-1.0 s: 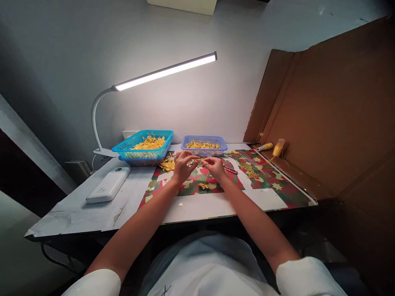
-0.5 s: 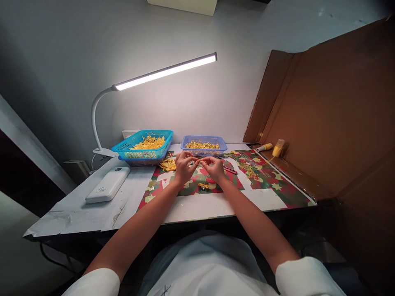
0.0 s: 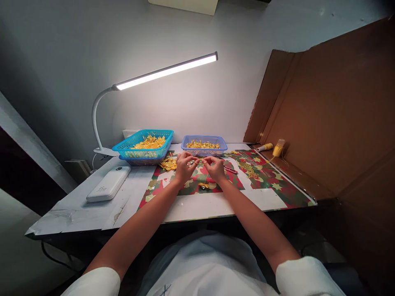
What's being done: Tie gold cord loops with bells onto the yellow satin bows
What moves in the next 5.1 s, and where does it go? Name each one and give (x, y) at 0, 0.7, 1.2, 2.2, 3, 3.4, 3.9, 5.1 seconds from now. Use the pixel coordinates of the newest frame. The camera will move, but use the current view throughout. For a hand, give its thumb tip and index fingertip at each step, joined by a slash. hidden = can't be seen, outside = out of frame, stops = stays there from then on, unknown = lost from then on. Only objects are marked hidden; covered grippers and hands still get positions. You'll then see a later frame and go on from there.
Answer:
yellow satin bow: (204, 186) (204, 186) (204, 186) (201, 170) stops
thin gold cord: (201, 160) (200, 161) (208, 173) (205, 168) stops
left hand: (199, 159)/(198, 161) (200, 161)/(200, 163) (205, 184)/(198, 184) (204, 167)/(200, 171) (204, 167)/(200, 170) (206, 168)/(201, 172) (203, 168)/(198, 171) (204, 173)/(199, 175)
right hand: (203, 160)/(202, 163) (203, 162)/(203, 165) (207, 164)/(207, 166) (206, 168)/(210, 171) (206, 167)/(211, 171) (206, 168)/(209, 172) (204, 166)/(208, 169) (204, 162)/(204, 166)

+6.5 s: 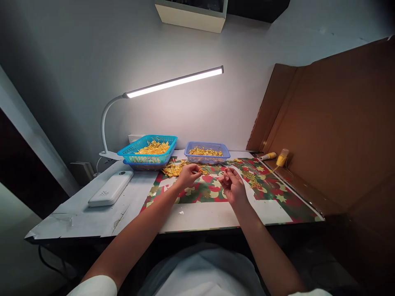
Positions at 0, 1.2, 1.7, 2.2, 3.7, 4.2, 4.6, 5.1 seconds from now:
yellow satin bow: (204, 173) (213, 186) (208, 170) stops
left hand: (203, 173)/(199, 174) (211, 183)/(208, 183) (205, 169)/(201, 168) stops
right hand: (226, 169)/(228, 171) (201, 159)/(203, 166) (215, 164)/(216, 164) (211, 173)/(208, 174) stops

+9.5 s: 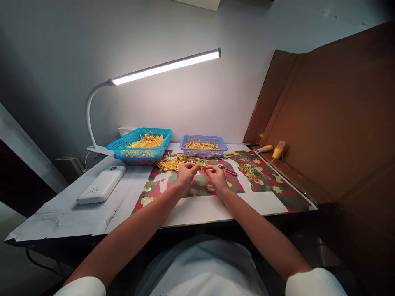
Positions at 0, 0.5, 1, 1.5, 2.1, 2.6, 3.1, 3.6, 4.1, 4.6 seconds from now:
thin gold cord: (204, 169) (204, 166) (205, 164) (205, 164) (204, 161) (209, 158) (206, 159) (210, 163) (204, 168) (204, 169)
right hand: (204, 166)/(204, 169) (205, 166)/(203, 165) (208, 162)/(206, 163) (214, 157)/(212, 159) (215, 150)/(215, 151) (218, 145)/(217, 146) (213, 152)/(210, 152) (220, 156)/(218, 158) (206, 169)/(205, 173) (206, 171)/(204, 174)

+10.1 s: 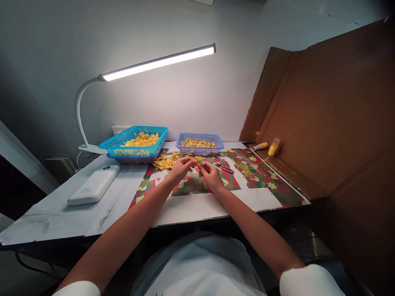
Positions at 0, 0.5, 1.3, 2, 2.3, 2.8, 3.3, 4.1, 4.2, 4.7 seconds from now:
thin gold cord: (199, 166) (199, 166) (201, 166) (202, 160) (201, 161) (199, 164) (201, 164) (201, 162) (201, 162) (208, 162)
left hand: (196, 161)/(195, 165) (196, 163)/(195, 167) (199, 162)/(198, 165) (196, 161)/(194, 163) (197, 163)/(194, 166) (197, 166)/(196, 169) (197, 167)/(196, 170) (195, 165)/(194, 169) (196, 165)/(193, 169) (196, 170)/(192, 175)
right hand: (199, 167)/(200, 170) (199, 167)/(200, 170) (199, 164)/(200, 168) (205, 162)/(205, 163) (204, 163)/(204, 161) (200, 164)/(199, 165) (202, 164)/(200, 165) (203, 162)/(201, 163) (202, 162)/(201, 163) (222, 152)/(220, 154)

